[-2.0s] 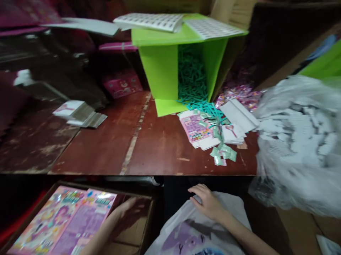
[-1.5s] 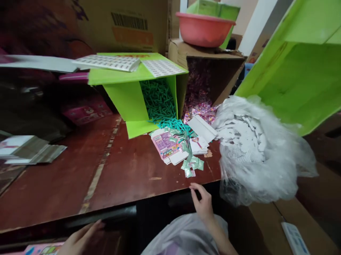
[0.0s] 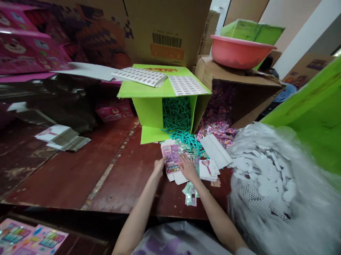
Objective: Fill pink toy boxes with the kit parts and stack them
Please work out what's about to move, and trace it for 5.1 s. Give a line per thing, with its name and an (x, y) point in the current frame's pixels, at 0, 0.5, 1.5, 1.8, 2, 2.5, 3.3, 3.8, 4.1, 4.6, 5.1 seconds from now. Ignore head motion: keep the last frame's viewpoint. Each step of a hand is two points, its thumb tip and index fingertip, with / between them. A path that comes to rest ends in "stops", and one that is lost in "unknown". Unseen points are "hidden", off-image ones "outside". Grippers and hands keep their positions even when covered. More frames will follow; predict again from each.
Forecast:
stack of flat pink boxes: (173, 160) (161, 167) (143, 196) (143, 194) (143, 193) (143, 191) (141, 196) (143, 195) (143, 196) (144, 195) (147, 196)
white sticker sheet strip: (216, 151) (216, 151) (216, 151) (216, 151) (216, 151) (216, 151) (216, 151) (222, 143) (190, 120) (185, 71) (188, 87)
left hand: (169, 157)/(168, 159) (149, 161)/(148, 159) (130, 192)/(126, 191) unknown
right hand: (179, 164)/(179, 156) (185, 158)/(183, 154) (163, 187)/(163, 190) (165, 197)/(166, 179) (170, 196)/(175, 176) (172, 191)/(173, 182) (186, 171)/(185, 165) (235, 154)/(234, 152) (210, 114)/(209, 112) (185, 66)/(190, 73) (156, 145)/(153, 138)

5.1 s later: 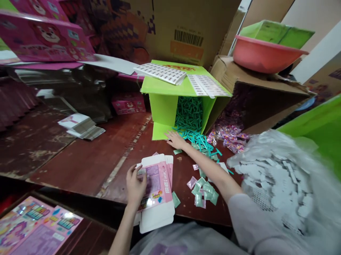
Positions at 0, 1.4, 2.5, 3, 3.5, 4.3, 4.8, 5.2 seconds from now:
stack of flat pink boxes: (156, 190) (154, 183) stops
bunch of teal sticks: (193, 133) (193, 133) (190, 127) (190, 127) (192, 128) (190, 131) (189, 137) (186, 137)
left hand: (144, 172)/(141, 166) (159, 137)/(161, 134) (156, 132)/(148, 128) stops
right hand: (168, 141)/(165, 134) (165, 147)/(165, 139) (186, 101)/(188, 100) (189, 100)/(189, 101) (186, 107)/(189, 104) (186, 109)/(191, 105) (181, 119)/(185, 114) (188, 129)/(186, 126)

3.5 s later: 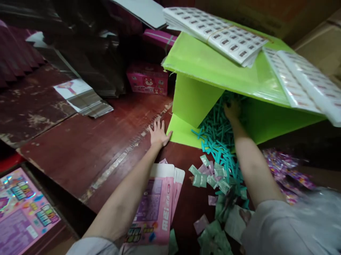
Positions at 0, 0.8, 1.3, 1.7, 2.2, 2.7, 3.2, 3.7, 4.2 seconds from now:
stack of white cards with pink wand print: (238, 222) (238, 222) (238, 222) (238, 222) (248, 223) (253, 231) (247, 244) stops
bunch of teal sticks: (220, 135) (216, 139) (212, 146) (211, 153) (227, 165) stops
pile of green and pink sachets: (216, 212) (216, 212) (216, 212) (216, 212) (216, 212) (210, 213) (209, 220) (205, 194) (207, 185)
left hand: (172, 131)/(164, 120) (172, 130)/(163, 120) (172, 130)/(164, 120) (172, 129)/(164, 119) (219, 186)/(219, 167) (237, 248)/(259, 222) outside/(210, 247) (190, 252)/(199, 238) (198, 217)/(205, 210)
right hand: (224, 105)/(228, 100) (224, 107)/(232, 102) (210, 119)/(217, 113) (221, 146)/(218, 138) (265, 240)/(267, 232) (258, 242)/(258, 236) outside (206, 240)/(222, 228) (199, 235)/(203, 218)

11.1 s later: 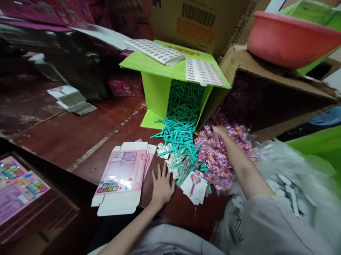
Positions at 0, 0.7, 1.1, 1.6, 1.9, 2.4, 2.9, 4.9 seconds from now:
stack of white cards with pink wand print: (194, 186) (194, 186) (191, 179) (187, 179) (184, 178) (182, 179) (186, 186) (184, 190)
clear plastic bag of white parts: (290, 195) (290, 195) (290, 195) (290, 195) (290, 195) (290, 195) (290, 195) (297, 245)
left hand: (174, 179)/(171, 170) (172, 190)/(171, 182) (182, 202)/(179, 191) (183, 197)/(177, 176) (180, 196)/(175, 174) (179, 196)/(176, 172) (180, 197)/(185, 175) outside
right hand: (211, 125)/(214, 128) (212, 188)/(211, 189) (201, 186)/(201, 184) (202, 182)/(201, 173) (197, 177)/(196, 172) (193, 188)/(195, 181) (195, 196)/(204, 186) outside

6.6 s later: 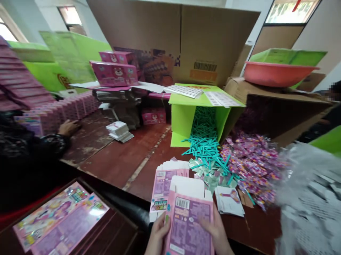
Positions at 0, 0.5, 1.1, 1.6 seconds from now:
pink toy box: (190, 221) outside outside outside
left hand: (169, 210)/(173, 206) (185, 214)/(184, 203) (189, 230)/(188, 231) (193, 250)/(191, 249)
right hand: (198, 215)/(197, 198) (216, 219)/(213, 218) (207, 230)/(209, 240) (211, 254)/(212, 251)

